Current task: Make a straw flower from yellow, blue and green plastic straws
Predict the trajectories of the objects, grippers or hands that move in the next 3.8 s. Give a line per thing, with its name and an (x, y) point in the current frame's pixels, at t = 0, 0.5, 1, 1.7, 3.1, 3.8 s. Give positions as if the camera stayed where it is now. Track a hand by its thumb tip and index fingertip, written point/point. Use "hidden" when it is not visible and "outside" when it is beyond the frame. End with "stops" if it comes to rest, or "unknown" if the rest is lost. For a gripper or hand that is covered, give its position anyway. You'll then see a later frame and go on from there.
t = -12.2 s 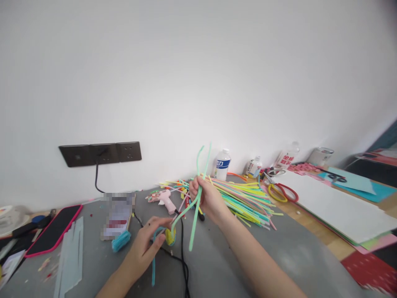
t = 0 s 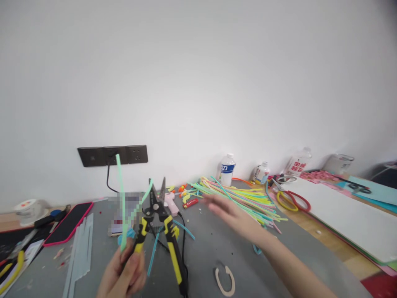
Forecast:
light green pipe cleaner straws: (126, 228) (168, 240) (167, 241) (173, 248) (175, 244) (191, 230)
yellow and black pliers: (158, 225) (235, 238) (218, 229) (206, 234) stops
left hand: (145, 252)/(142, 266) (170, 241)/(176, 257) (170, 241)/(176, 239) (176, 255)/(182, 255) (179, 264)/(171, 278) outside/(171, 257)
right hand: (211, 209)/(204, 197) (231, 278)/(215, 236) (228, 240)/(224, 220) (196, 235)/(189, 230) (177, 213)/(176, 220) (201, 222)/(197, 235)

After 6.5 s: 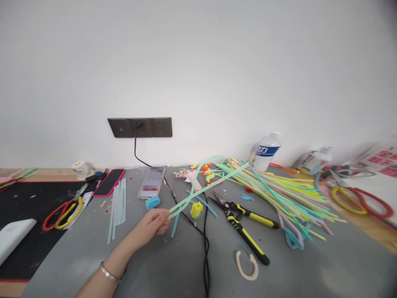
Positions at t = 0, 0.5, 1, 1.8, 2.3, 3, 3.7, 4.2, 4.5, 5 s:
light green pipe cleaner straws: (197, 192) (195, 192) (189, 182) (226, 224) (215, 195) (221, 201) (222, 201) (218, 195) (218, 192) (223, 200)
left hand: (170, 210)/(160, 224) (171, 211)/(162, 227) (178, 220)/(173, 238) (177, 217)/(172, 216) (181, 203)/(178, 196) (177, 205)/(179, 197) (180, 214)/(178, 224) (173, 205)/(166, 218) (169, 202)/(165, 216) (180, 220)/(190, 209)

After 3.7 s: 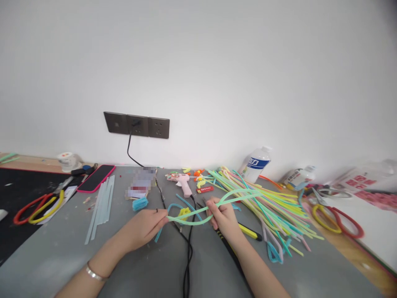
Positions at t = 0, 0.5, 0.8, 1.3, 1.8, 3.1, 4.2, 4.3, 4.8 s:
light green pipe cleaner straws: (210, 209) (207, 203) (207, 199) (211, 208) (218, 210) (196, 210) (188, 228) (195, 212) (193, 208)
left hand: (166, 219)/(162, 230) (160, 209)/(152, 222) (157, 205)/(150, 220) (166, 226)/(177, 214) (190, 226)/(190, 235) (189, 209)/(188, 227) (196, 216)/(190, 238) (196, 215)/(190, 235) (185, 213)/(178, 231)
right hand: (207, 200)/(211, 218) (221, 194)/(217, 200) (221, 193)/(218, 200) (220, 196)/(219, 206) (221, 201)/(219, 214) (197, 209)/(205, 225) (201, 193)/(202, 207) (203, 192)/(204, 205) (226, 235)/(230, 217)

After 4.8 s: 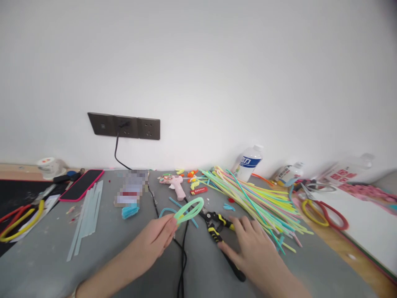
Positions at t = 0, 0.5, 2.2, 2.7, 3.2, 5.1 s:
light green pipe cleaner straws: (186, 213) (183, 212) (186, 217) (188, 216) (191, 220) (171, 201)
yellow and black pliers: (217, 228) (231, 237) hidden hidden (221, 239) (226, 229)
left hand: (178, 219)/(170, 239) (174, 216)/(167, 234) (173, 227)/(173, 237) (175, 228)/(174, 238) (174, 230)/(175, 238) (160, 210)/(164, 224)
right hand: (221, 238)/(224, 219) (248, 264)/(244, 248) unknown

